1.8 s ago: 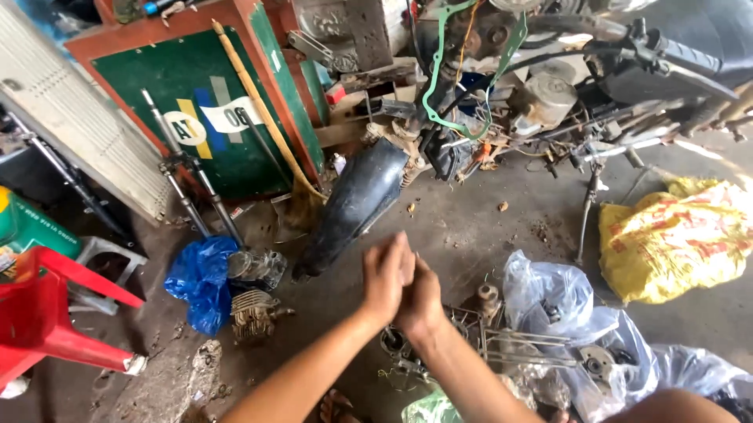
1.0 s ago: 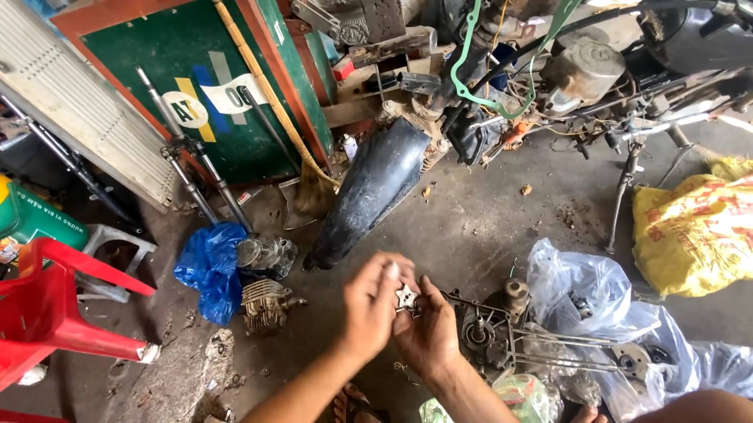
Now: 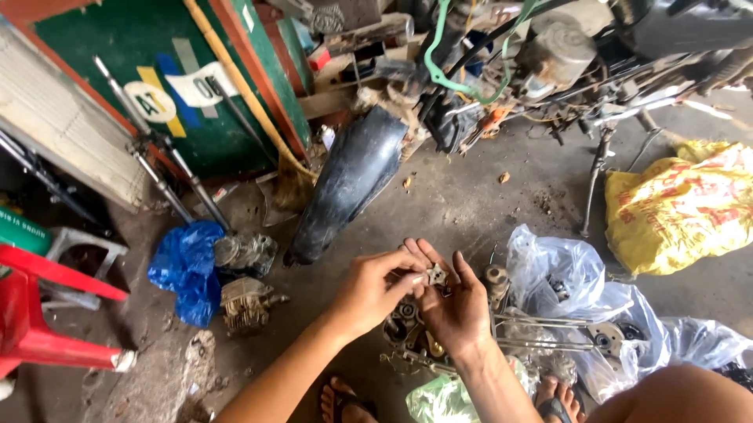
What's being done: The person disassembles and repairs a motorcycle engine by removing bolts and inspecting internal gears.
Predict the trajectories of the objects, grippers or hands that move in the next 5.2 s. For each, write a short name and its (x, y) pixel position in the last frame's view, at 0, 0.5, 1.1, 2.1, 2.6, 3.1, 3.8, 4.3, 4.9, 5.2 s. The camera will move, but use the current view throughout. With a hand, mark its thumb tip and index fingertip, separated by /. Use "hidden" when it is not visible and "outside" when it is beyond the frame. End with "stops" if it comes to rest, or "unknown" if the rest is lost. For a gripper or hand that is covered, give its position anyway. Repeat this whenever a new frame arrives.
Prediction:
star-shaped metal cam plate: (435, 276) (438, 274) (444, 272) (483, 259) (481, 259) (474, 260) (462, 258) (463, 262) stops
left hand: (419, 278)/(422, 267) (431, 291)/(431, 280) (437, 300)/(439, 286) (425, 281)/(424, 277) (425, 285)/(422, 281) (412, 294)/(423, 285) (456, 273)/(463, 266) (464, 279)/(466, 273) (438, 259)/(439, 256) (418, 280)/(419, 275)
right hand: (457, 255)/(419, 242) (464, 251)/(420, 238) (471, 249)/(427, 238) (495, 241)/(480, 239) (489, 241)/(476, 239) (485, 242)/(469, 241) (499, 238)/(445, 231) (494, 238)/(442, 232) (488, 245)/(453, 239) (490, 243)/(453, 239)

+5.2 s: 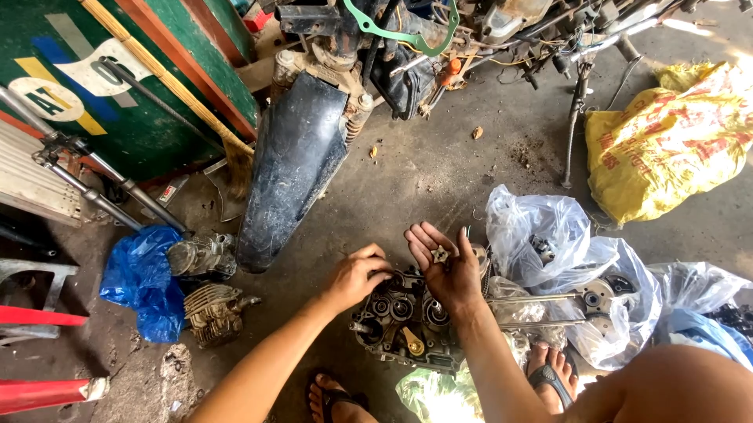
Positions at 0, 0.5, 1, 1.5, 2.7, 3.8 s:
left hand: (389, 276)/(390, 270) (389, 276)/(395, 271) (378, 273)/(386, 276) (378, 282)/(387, 283) (429, 262)/(437, 254) (423, 262)/(422, 257)
right hand: (465, 227)/(423, 225) (461, 228)/(422, 226) (460, 229)/(421, 229) (462, 228)/(419, 228) (464, 228)/(407, 230) (451, 227)/(402, 229)

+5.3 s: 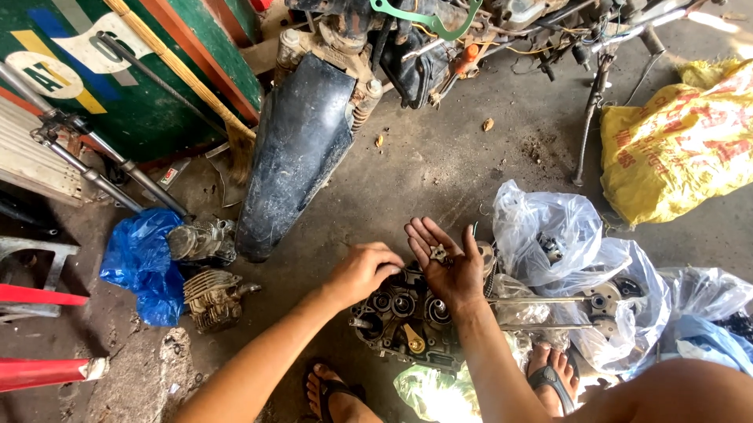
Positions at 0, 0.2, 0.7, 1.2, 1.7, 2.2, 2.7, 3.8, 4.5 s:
left hand: (400, 271)/(401, 265) (397, 277)/(394, 271) (385, 265)/(386, 259) (396, 279)/(397, 272) (391, 271)/(399, 276) (391, 274)/(399, 282) (393, 279)/(399, 270) (385, 278)/(388, 274) (389, 288)/(388, 273)
right hand: (473, 224)/(424, 220) (462, 226)/(442, 243) (417, 278)/(419, 278) (425, 279)/(420, 285) (424, 287)/(420, 285) (424, 279)/(419, 285) (422, 290)/(418, 286) (426, 289)/(420, 284) (422, 282)/(420, 283)

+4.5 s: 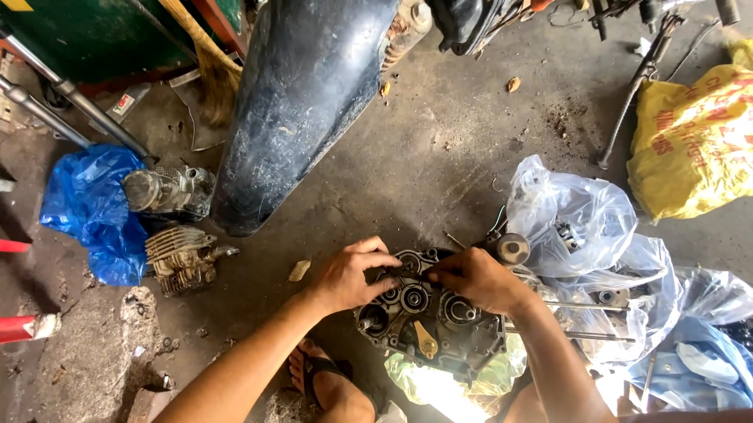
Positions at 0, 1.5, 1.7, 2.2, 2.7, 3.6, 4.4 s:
left hand: (397, 282)/(397, 264) (427, 242)/(433, 240) (428, 246)/(436, 239) (404, 222)/(402, 217) (393, 239)/(392, 237) (400, 255)/(405, 258) (386, 214)/(381, 210)
right hand: (436, 277)/(431, 275) (487, 198)/(404, 205) (483, 194)/(403, 198) (436, 215)/(430, 244) (407, 280)/(405, 281) (416, 289)/(405, 281) (432, 263)/(412, 259)

